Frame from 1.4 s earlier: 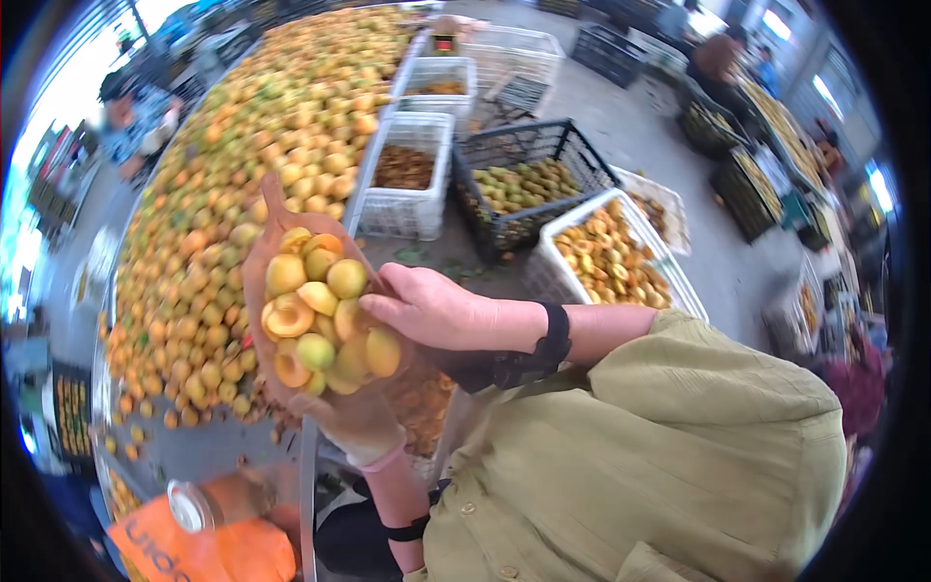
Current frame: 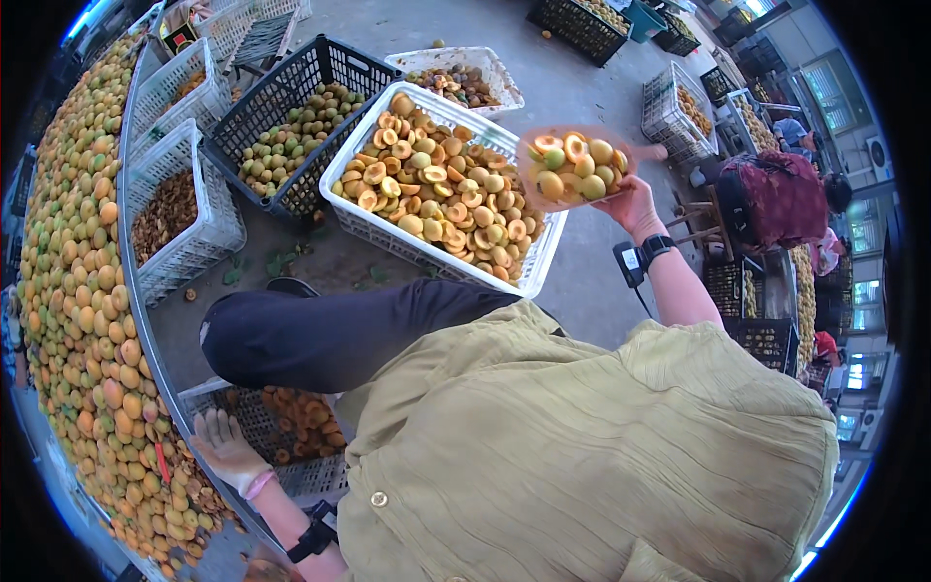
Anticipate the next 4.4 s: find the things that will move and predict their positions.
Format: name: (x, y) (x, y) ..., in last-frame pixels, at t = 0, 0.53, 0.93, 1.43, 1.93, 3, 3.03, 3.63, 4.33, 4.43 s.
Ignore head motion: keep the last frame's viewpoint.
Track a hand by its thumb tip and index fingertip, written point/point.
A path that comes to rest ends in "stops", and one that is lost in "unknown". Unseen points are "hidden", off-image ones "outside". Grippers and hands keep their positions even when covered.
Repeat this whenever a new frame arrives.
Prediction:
translucent pink plastic scoop: (577, 169) (566, 200) (575, 226) (549, 226) (520, 161) (530, 194) (533, 191) (506, 167) (497, 188) (511, 183)
bunch of apricot halves: (576, 167) (554, 196) (560, 225) (523, 238) (502, 227) stops
left hand: (191, 443)/(198, 415) (252, 477)/(261, 460) (264, 466)/(272, 454) (277, 460)/(285, 451) (290, 457)/(296, 449) (298, 457)/(303, 452) (298, 457)/(304, 452) (296, 454)/(304, 450) (309, 457)/(308, 451) (305, 440)/(307, 435)
right hand: (618, 178)/(598, 167) (593, 214)/(595, 203) (606, 244)/(597, 231) (580, 210)/(571, 185) (549, 166)/(533, 146) (549, 181)/(524, 170) (553, 179)/(528, 167) (544, 141)/(531, 132) (533, 167)/(526, 159) (555, 156)/(550, 148)

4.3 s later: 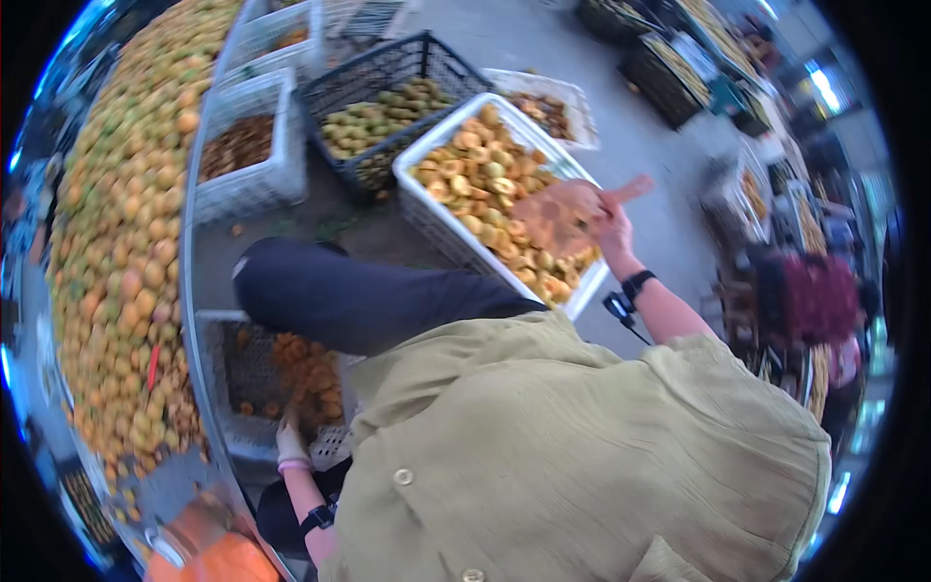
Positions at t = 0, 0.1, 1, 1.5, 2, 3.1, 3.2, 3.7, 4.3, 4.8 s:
translucent pink plastic scoop: (561, 217) (575, 216) (171, 448) (171, 448) (171, 448) (171, 448) (171, 448) (171, 448) (158, 436) (155, 470)
small white basket of orange apricot halves: (279, 381) (295, 369) (302, 375) (322, 381) (305, 371) (276, 393) (286, 390) (288, 394) (296, 387) (297, 395)
left hand: (299, 412)/(300, 407) (303, 394)/(305, 391) (297, 436)/(306, 435) (310, 423)/(312, 418) (303, 422)/(304, 416) (313, 416)/(318, 416) (311, 412)/(313, 408) (235, 372)/(246, 361) (291, 356)/(297, 354) (281, 347)/(286, 337)
right hand: (598, 208)/(594, 199) (620, 204)/(617, 195) (282, 373)/(292, 369) (333, 378)/(333, 378) (279, 393)/(276, 385) (566, 224)/(570, 225) (550, 225)/(555, 225) (165, 352)/(181, 347) (137, 400)/(142, 396) (133, 456)/(133, 448)

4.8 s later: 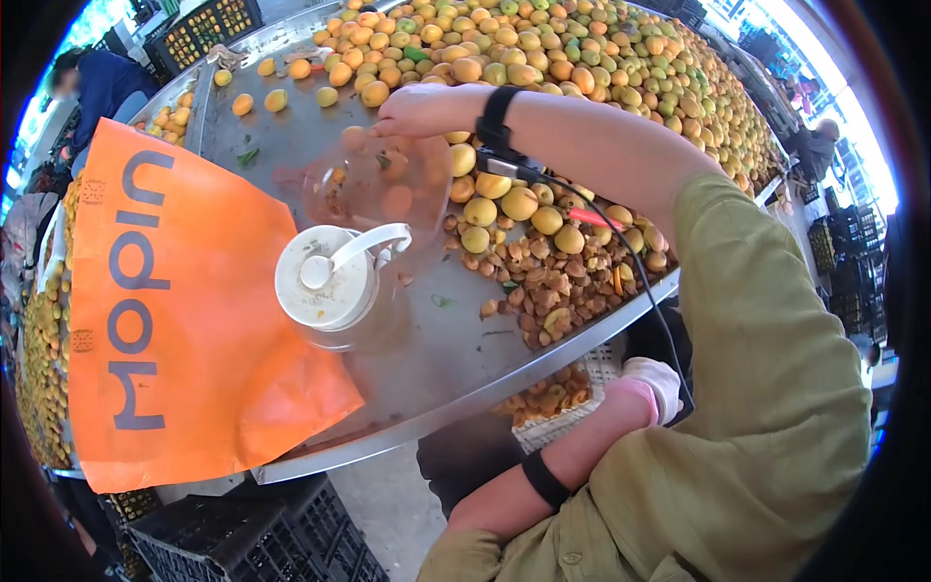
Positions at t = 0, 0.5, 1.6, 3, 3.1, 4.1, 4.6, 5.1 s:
translucent pink plastic scoop: (378, 186) (396, 207) stops
red-handled curved knife: (585, 217) (585, 217) (585, 217) (608, 245) (607, 246) (613, 236) (588, 245) (586, 245)
yellow apricot: hidden hidden (523, 163) (544, 221) (544, 222) (602, 201) (575, 204) (573, 210)
left hand: (673, 404)/(659, 393) (672, 398)/(651, 390) (559, 231)/(561, 214) (575, 229)/(536, 198) (576, 229)/(536, 198) (608, 196)/(587, 179) (573, 197)/(564, 187) (572, 198)/(561, 191)
right hand: (384, 138)/(389, 135) (486, 180)/(493, 168) (543, 199)/(517, 157) (611, 258)/(613, 261) (610, 259)/(612, 262) (615, 247)/(603, 238) (587, 251)/(584, 235) (580, 256)/(589, 244)

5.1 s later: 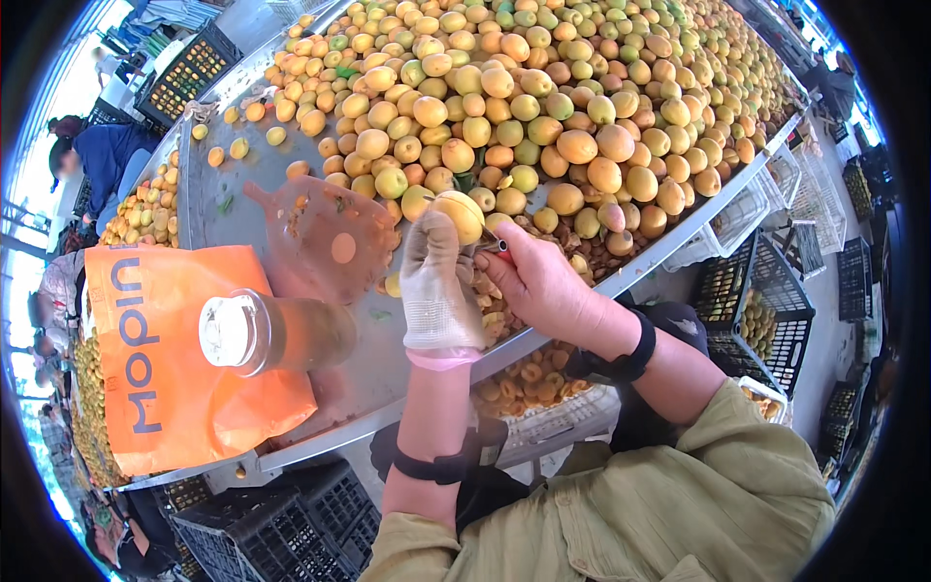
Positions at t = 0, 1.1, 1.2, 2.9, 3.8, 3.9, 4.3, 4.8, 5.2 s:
red-handled curved knife: (499, 247) (510, 233) (503, 238) (492, 243) (508, 266) (515, 246) (629, 163) (643, 179) (612, 177)
yellow apricot: (455, 220) (490, 249) (481, 249) (449, 270) (465, 228) (464, 232) (505, 252) (529, 267) (535, 275)
left hand: (437, 212)/(450, 198) (447, 234)/(475, 223) (453, 237)/(474, 232) (402, 239)/(436, 235) (430, 218)/(452, 214) (432, 218)/(455, 215) (479, 220)/(514, 225) (508, 228)/(532, 233) (526, 242)/(532, 245)
right hand: (482, 264)/(499, 247) (475, 270)/(501, 218) (467, 264)/(486, 224) (484, 248)/(472, 258) (483, 278)/(479, 253) (485, 255)/(487, 241) (606, 135)/(597, 171) (612, 140)/(605, 189) (585, 145)/(583, 189)

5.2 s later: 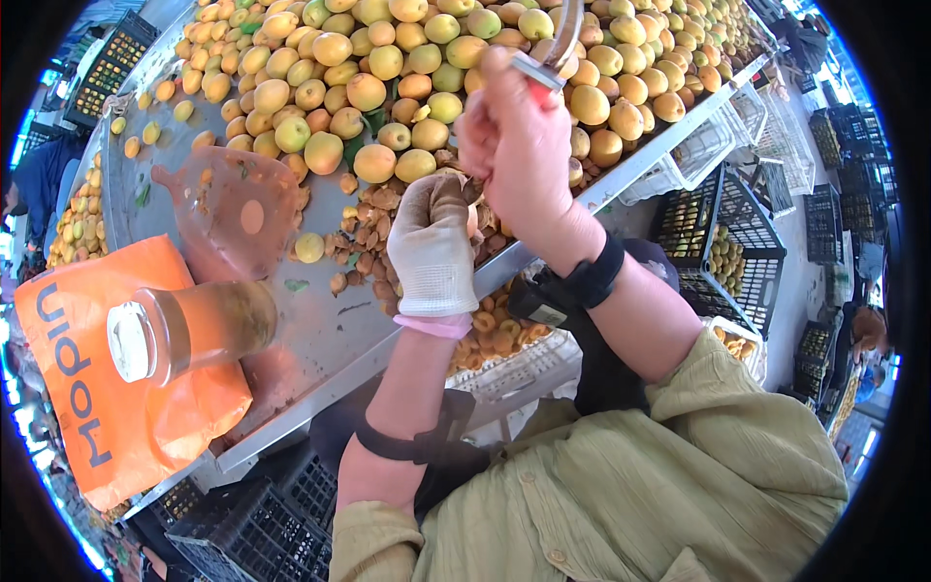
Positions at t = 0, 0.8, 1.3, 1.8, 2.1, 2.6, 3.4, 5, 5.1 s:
red-handled curved knife: (541, 80) (514, 76) (539, 74) (469, 154) (466, 166) (486, 139) (429, 194) (412, 221) (426, 205)
yellow apricot: (465, 218) (469, 226) (450, 217) (397, 203) (241, 200) (244, 227) stops
blushed yellow-orange apricot: (323, 153) (323, 153) (323, 153) (323, 153) (323, 153) (323, 163) (324, 184) (277, 176) (274, 172)
left hand: (446, 180)/(456, 183) (443, 184)/(462, 198) (413, 177)/(446, 187) (358, 181)/(385, 181) (212, 171)/(223, 166) (337, 148)/(335, 131) (257, 178)/(325, 151) (222, 196)/(293, 138) (224, 194)/(290, 137)
right hand: (507, 52)/(510, 107) (479, 64)/(486, 115) (484, 65)/(470, 114) (422, 198)/(430, 180) (447, 204)/(468, 187) (458, 160)/(490, 157) (415, 217)/(444, 202) (391, 249)/(410, 235) (399, 224)/(413, 210)

